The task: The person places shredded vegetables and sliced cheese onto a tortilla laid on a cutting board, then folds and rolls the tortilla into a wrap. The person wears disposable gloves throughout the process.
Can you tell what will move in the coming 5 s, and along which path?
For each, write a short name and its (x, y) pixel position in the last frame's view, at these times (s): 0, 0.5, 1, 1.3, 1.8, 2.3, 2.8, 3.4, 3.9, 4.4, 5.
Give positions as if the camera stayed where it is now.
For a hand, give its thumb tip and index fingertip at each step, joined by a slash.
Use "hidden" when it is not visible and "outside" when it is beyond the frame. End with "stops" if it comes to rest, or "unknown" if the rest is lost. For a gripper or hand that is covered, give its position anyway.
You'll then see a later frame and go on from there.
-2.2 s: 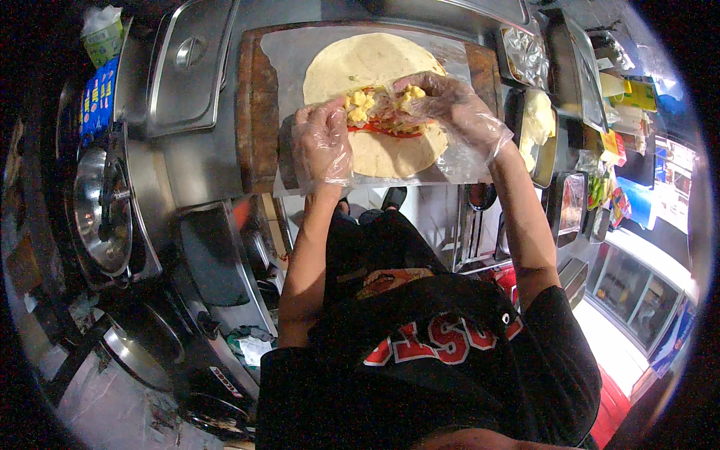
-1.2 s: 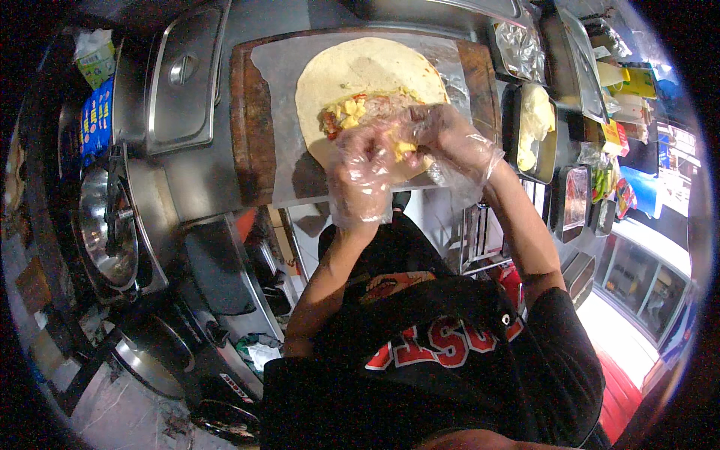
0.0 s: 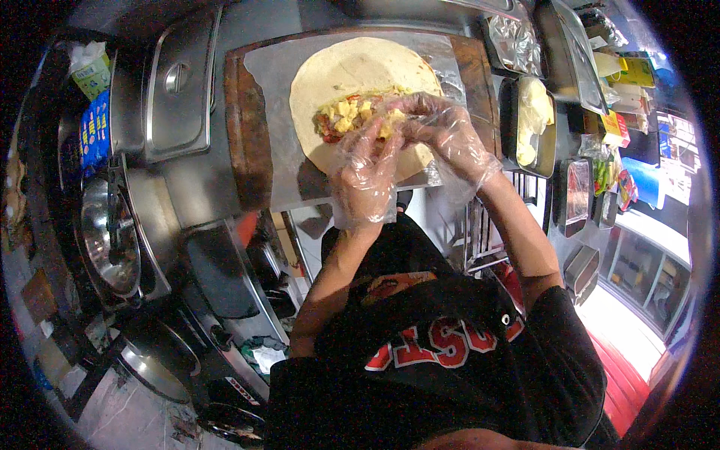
small handful of cheese pieces: (390, 121) (393, 110) (391, 108) (388, 109) (391, 106) (361, 110) stops
left hand: (393, 140)/(376, 122) (374, 132)/(367, 119) (385, 117)/(376, 101) (382, 118)/(376, 104) (379, 117)/(375, 100) (348, 120)/(345, 113) (374, 108)/(367, 102) (366, 120)/(363, 118) (349, 107)/(342, 98) (510, 148)/(503, 130) (523, 141)/(522, 127)
right hand: (397, 120)/(393, 112) (413, 104)/(410, 95) (409, 110)/(414, 102) (405, 103)/(411, 97) (421, 112)/(418, 98) (425, 116)/(423, 102) (415, 112)/(416, 97) (385, 114)/(389, 103) (536, 132)/(533, 124) (524, 119)/(529, 121) (531, 136)/(530, 122)

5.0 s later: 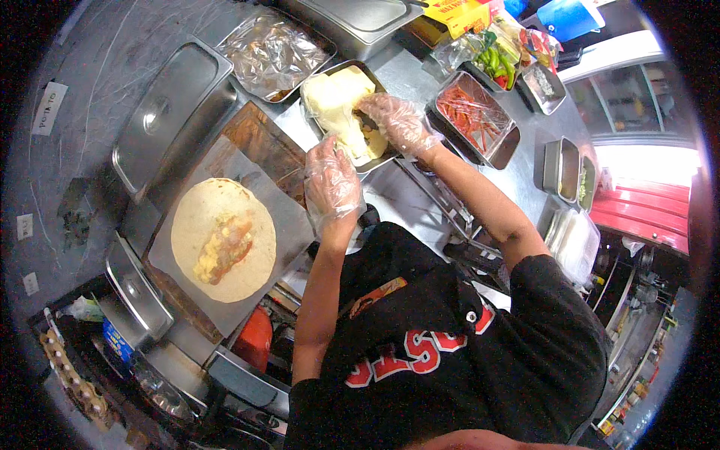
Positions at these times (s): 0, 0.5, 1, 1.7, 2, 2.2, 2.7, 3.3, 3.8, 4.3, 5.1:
stack of yellow cheese slices: (354, 83) (354, 83) (354, 83) (354, 83) (354, 83) (354, 83) (351, 86) (354, 69) (360, 85) (365, 113) (378, 125)
large handful of cheese scraps: hidden hidden hidden (391, 121) (372, 123) (368, 117) (372, 125) (379, 136) hidden hidden hidden
left hand: (342, 150)/(333, 138) (345, 163)/(325, 144) (353, 171)/(332, 152) (345, 134)/(330, 107) (352, 91)/(340, 70) (362, 98)/(332, 79) (359, 91)/(328, 71) (356, 65)/(344, 70) (353, 100)/(345, 70) (349, 102)/(332, 90) (368, 118)/(347, 107)
right hand: (371, 118)/(361, 105) (367, 124)/(356, 110) (362, 125)/(360, 119) (386, 122)/(386, 117) (377, 129)/(372, 122) (365, 123)/(367, 121) (351, 112)/(357, 107) (382, 131)/(381, 127) (389, 92)/(357, 104) (388, 96)/(361, 105) (386, 104)/(373, 104)

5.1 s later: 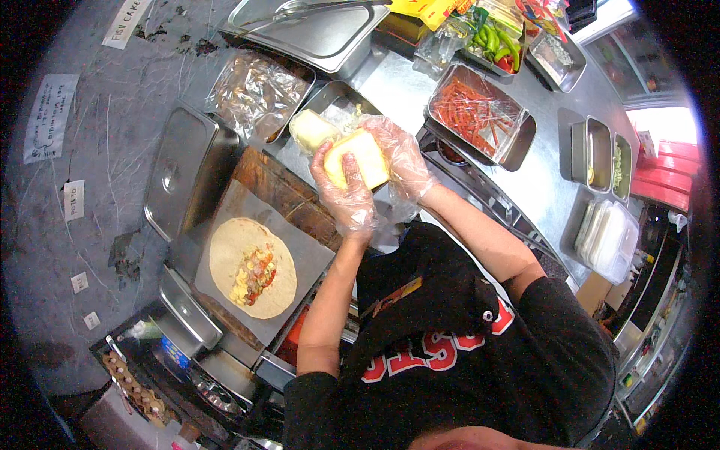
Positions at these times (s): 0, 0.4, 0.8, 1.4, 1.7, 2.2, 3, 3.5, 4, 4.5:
stack of yellow cheese slices: (357, 160) (352, 153) (344, 155) (345, 156) (354, 162) (343, 159) (337, 158) (320, 121) (319, 100) (299, 94)
large handful of cheese scraps: hidden hidden hidden hidden hidden (370, 141) (370, 125) (359, 114) (378, 102) (388, 141)
left hand: (346, 153)/(328, 142) (321, 152)/(322, 138) (350, 167)/(322, 144) (310, 166)/(314, 142) (348, 174)/(322, 143) (299, 166)/(312, 139) (291, 167)/(311, 139) (274, 121)/(299, 102) (268, 100)/(299, 80) (273, 83)/(289, 80)
right hand: (370, 127)/(360, 127) (371, 120)/(359, 130) (356, 147)/(357, 137) (362, 129)/(358, 122) (358, 124)/(350, 132) (357, 122)/(344, 126) (375, 115)/(364, 116) (360, 109)/(355, 107) (356, 109)/(357, 97) (374, 158)/(380, 144)

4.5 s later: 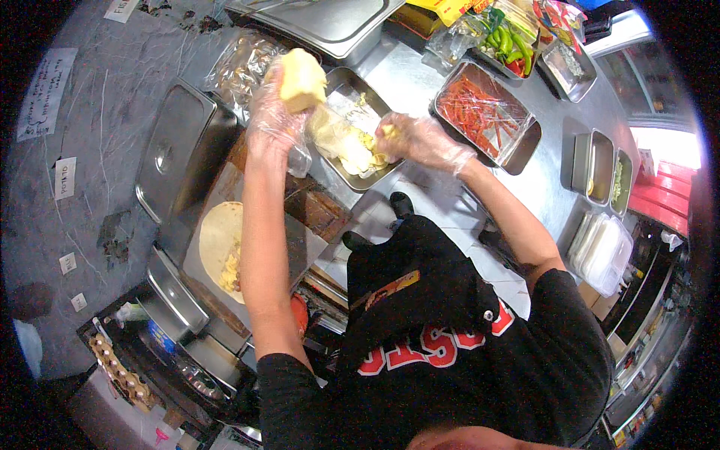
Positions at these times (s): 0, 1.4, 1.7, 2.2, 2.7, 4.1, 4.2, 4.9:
stack of yellow cheese slices: (302, 80) (347, 85) (348, 95) (342, 99) stops
large handful of cheese scraps: (389, 134) (371, 145) (371, 145) (392, 130) (317, 213) (266, 273) (267, 272) (262, 247)
left hand: (276, 67)/(291, 65) (362, 110)/(340, 75) (349, 116)/(338, 77) (271, 118)/(266, 102) (308, 223)/(291, 206) (239, 281)/(236, 271) (234, 283)/(231, 273) (233, 265)/(237, 264)
right hand: (374, 151)/(381, 136) (375, 156)/(376, 140) (373, 157)/(377, 141) (378, 129)/(376, 126) (307, 213)/(308, 209) (259, 269)/(265, 270) (260, 268)/(265, 267) (254, 251)/(260, 228)

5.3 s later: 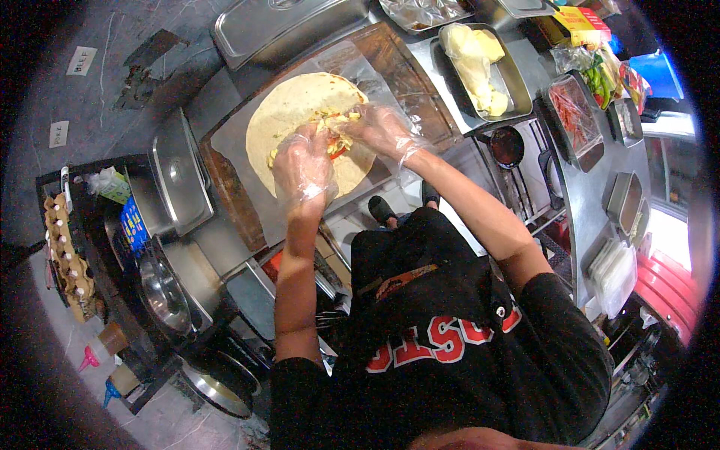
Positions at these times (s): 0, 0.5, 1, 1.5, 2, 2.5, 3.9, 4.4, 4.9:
large handful of cheese scraps: (342, 130) (346, 120) (347, 122) (353, 126) (365, 127) (375, 142) (366, 127) (370, 135) (376, 156)
left hand: (321, 130)/(314, 134) (324, 131)/(317, 126) (325, 138)/(317, 130) (340, 132)/(333, 126) (339, 129)/(330, 121) (322, 143)/(319, 133) (320, 120)/(312, 119) (312, 114)/(305, 113) (365, 150)/(355, 137)
right hand: (341, 128)/(350, 120) (345, 123)/(352, 115) (346, 122)/(356, 115) (347, 116)/(356, 119) (363, 110)/(366, 121) (368, 125)/(361, 132) (364, 115)/(361, 118) (366, 121)/(363, 125) (365, 138)/(361, 149)

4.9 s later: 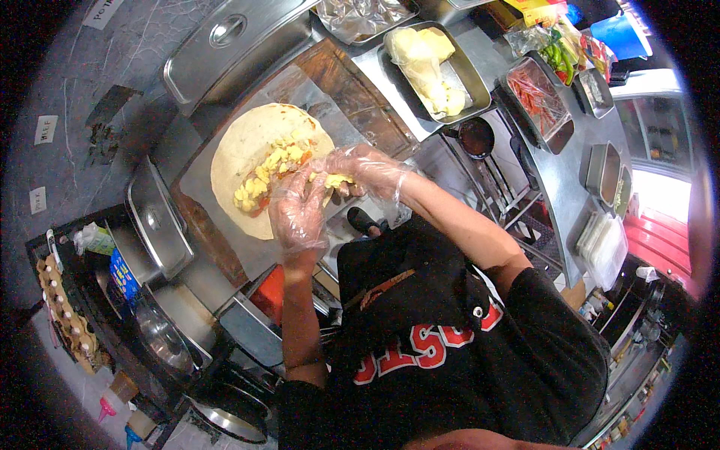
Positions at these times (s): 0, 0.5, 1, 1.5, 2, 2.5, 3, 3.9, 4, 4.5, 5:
large handful of cheese scraps: (334, 181) (344, 170) (334, 164) (323, 153) (321, 155) (325, 166) (319, 185) (248, 188) (244, 191) (249, 194) (260, 188)
left hand: (322, 178)/(311, 165) (301, 188)/(298, 178) (281, 185)/(279, 176) (290, 164)/(287, 157) (281, 166)/(274, 161) (305, 182)/(298, 169) (317, 195)/(308, 179) (250, 207)/(243, 200) (249, 203)/(241, 199) (254, 201)/(244, 195) (255, 193)/(243, 192)
right hand: (320, 165)/(319, 175) (336, 157)/(324, 156) (330, 158)/(322, 152) (318, 153)/(315, 146) (325, 152)/(320, 147) (330, 164)/(324, 162) (322, 187)/(326, 186) (257, 180)/(261, 169) (248, 181)/(253, 169) (251, 187)/(252, 173) (242, 175)/(248, 170)

